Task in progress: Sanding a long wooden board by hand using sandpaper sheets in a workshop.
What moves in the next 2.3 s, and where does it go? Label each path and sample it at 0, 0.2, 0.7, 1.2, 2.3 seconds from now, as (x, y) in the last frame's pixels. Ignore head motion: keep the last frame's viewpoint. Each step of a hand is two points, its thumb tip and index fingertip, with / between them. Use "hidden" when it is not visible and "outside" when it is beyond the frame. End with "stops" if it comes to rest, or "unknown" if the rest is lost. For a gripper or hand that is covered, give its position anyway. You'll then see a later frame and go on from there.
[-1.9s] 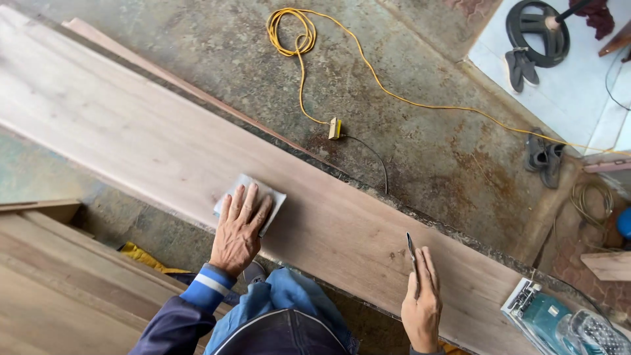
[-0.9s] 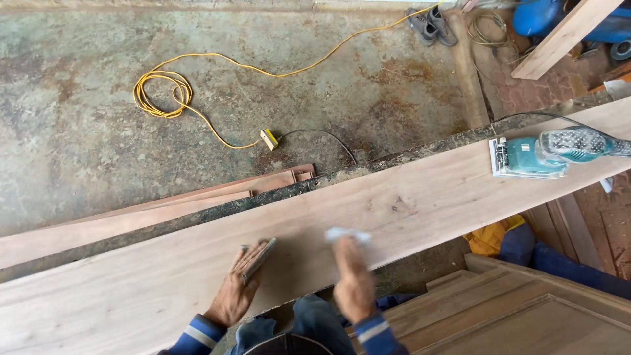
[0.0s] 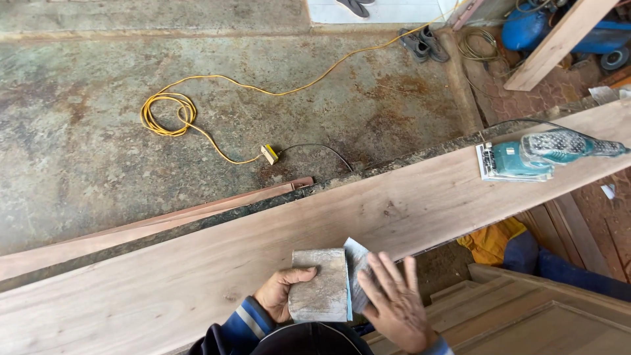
large folded gray sandpaper: (319, 285) (320, 299) (261, 244) (253, 244) (239, 254)
small light blue sandpaper: (359, 271) (359, 283) (410, 229) (442, 201) (409, 168)
left hand: (313, 271)/(331, 272) (312, 282)/(331, 283) (256, 254)/(274, 222) (257, 275)/(272, 224) (249, 262)/(251, 245)
right hand: (355, 302)/(369, 271) (346, 302)/(360, 277) (407, 243)/(410, 219) (421, 214)/(424, 195) (405, 183)/(404, 158)

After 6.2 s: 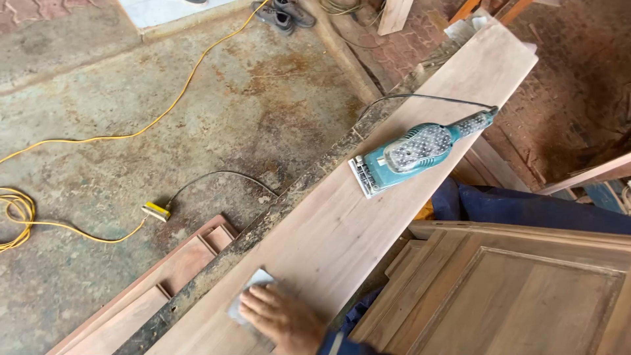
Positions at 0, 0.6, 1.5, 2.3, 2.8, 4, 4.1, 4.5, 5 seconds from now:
small light blue sandpaper: (252, 298) (274, 279) (183, 354) (270, 339) outside outside outside outside (290, 342)
left hand: (331, 346)/(345, 327) outside outside outside outside outside outside outside outside
right hand: (263, 307)/(249, 290) (295, 299)/(274, 273) outside (267, 351)/(261, 334) outside outside outside outside outside/(273, 345)

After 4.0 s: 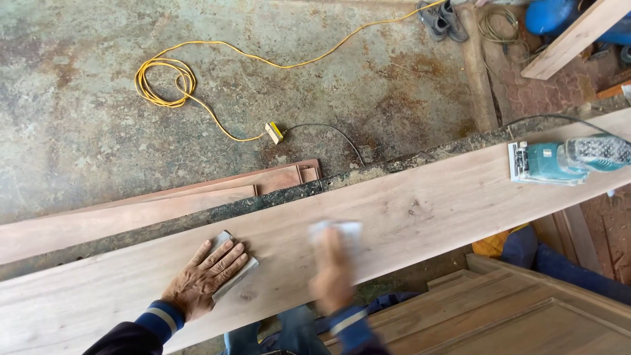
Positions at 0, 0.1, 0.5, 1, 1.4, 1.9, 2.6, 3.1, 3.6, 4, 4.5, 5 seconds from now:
large folded gray sandpaper: (229, 263) (228, 262) (226, 262) (225, 259) (232, 254) (235, 242) (313, 226) (301, 222) (302, 230) (319, 233) (320, 236) (318, 241)
small light blue sandpaper: (336, 237) (293, 257) (332, 235) (388, 244) (443, 220) (413, 230) (405, 223) (404, 228) (518, 188) (466, 163) (461, 158) (456, 162)
left hand: (222, 279)/(250, 252) (222, 280)/(251, 251) (211, 284)/(247, 253) (211, 278)/(246, 249) (223, 274)/(253, 244) (223, 267)/(252, 232) (312, 243)/(329, 219) (310, 230)/(321, 223) (304, 241)/(314, 234) (320, 251)/(332, 233) (316, 255)/(335, 235) (308, 263)/(339, 237)
right hand: (330, 254)/(325, 233) (303, 271)/(289, 253) (327, 254)/(322, 231) (374, 262)/(374, 240) (410, 231)/(416, 217) (390, 233)/(394, 223) (405, 225)/(406, 213) (408, 227)/(419, 226) (486, 193)/(496, 182) (445, 179)/(451, 159) (441, 166)/(447, 149) (430, 165)/(431, 155)

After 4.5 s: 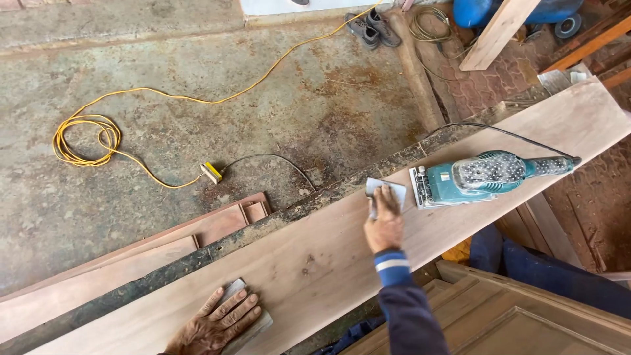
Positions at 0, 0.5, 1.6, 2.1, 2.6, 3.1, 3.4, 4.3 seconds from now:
large folded gray sandpaper: (243, 314) (243, 317) outside (204, 354) (322, 294) (198, 354) outside outside
small light blue sandpaper: (385, 196) (376, 206) (323, 255) (278, 294) (375, 250) (266, 322) (390, 270) (325, 302)
left hand: (240, 336)/(258, 309) (234, 345)/(264, 309) outside (225, 343)/(187, 346) (337, 309)/(302, 295) (225, 349)/outside (246, 350)/outside (213, 352)/outside
right hand: (368, 207)/(371, 188) (351, 213)/(353, 201) (333, 252)/(306, 255) (293, 298)/(269, 307) (381, 258)/(364, 261) (293, 317)/(272, 332) (393, 272)/(377, 282) (337, 299)/(316, 317)

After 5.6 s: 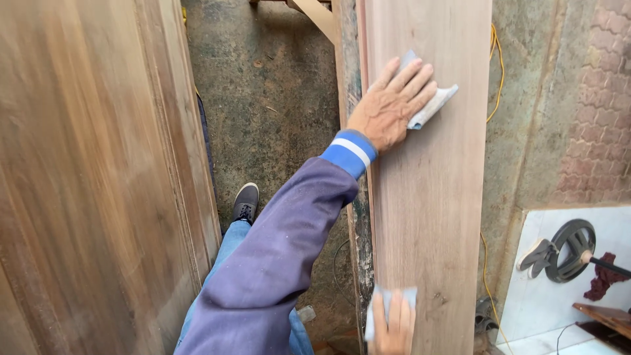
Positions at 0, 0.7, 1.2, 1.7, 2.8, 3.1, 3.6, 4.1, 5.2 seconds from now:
large folded gray sandpaper: (422, 91) (411, 128) (416, 33) (415, 22) (409, 16) (427, 226) (408, 17) (416, 221) (414, 300)
small light blue sandpaper: (391, 312) (402, 349) (413, 235) (423, 162) (432, 228) (474, 285) (457, 339) (441, 312) (439, 354)
left hand: (410, 110)/(435, 79) (402, 149)/(431, 118) (400, 63)/(440, 29) (404, 57)/(439, 19) (411, 48)/(434, 7) (403, 239)/(439, 216) (409, 56)/(444, 20) (393, 230)/(438, 214) (395, 292)/(438, 287)
right hand: (378, 309)/(379, 289) (384, 340)/(392, 330) (401, 248)/(415, 222) (403, 174)/(423, 148) (414, 237)/(434, 212) (456, 285)/(475, 273) (433, 324)/(451, 317) (420, 309)/(438, 296) (422, 346)/(441, 338)

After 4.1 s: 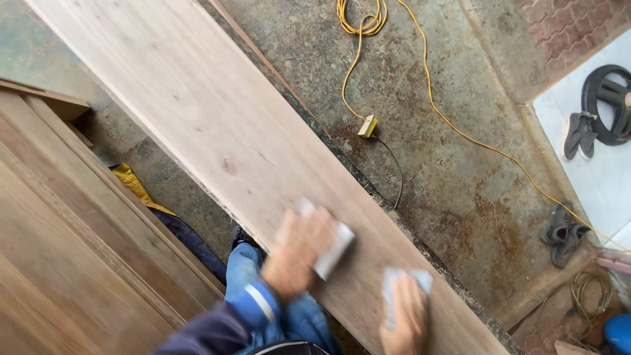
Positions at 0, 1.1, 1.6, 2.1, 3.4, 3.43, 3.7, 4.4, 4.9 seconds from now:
large folded gray sandpaper: (324, 239) (364, 304) (370, 318) (281, 150) (271, 165) (272, 165) (267, 161) (277, 144) (277, 144)
small light blue sandpaper: (406, 293) (437, 324) (438, 319) (344, 215) (404, 256) (405, 256) (343, 185) (371, 224) (428, 270)
left hand: (312, 257)/(336, 223) (348, 305)/(376, 282) (354, 322)/(382, 295) (281, 178)/(294, 138) (273, 193)/(286, 150) (273, 193)/(286, 150) (276, 181)/(284, 146) (286, 168)/(295, 137) (284, 167)/(296, 136)
right hand: (390, 299)/(394, 282) (420, 324)/(431, 309) (422, 319)/(433, 305) (340, 235)/(338, 209) (404, 264)/(390, 239) (410, 269)/(395, 245) (342, 205)/(343, 176) (371, 249)/(382, 223) (405, 280)/(421, 255)

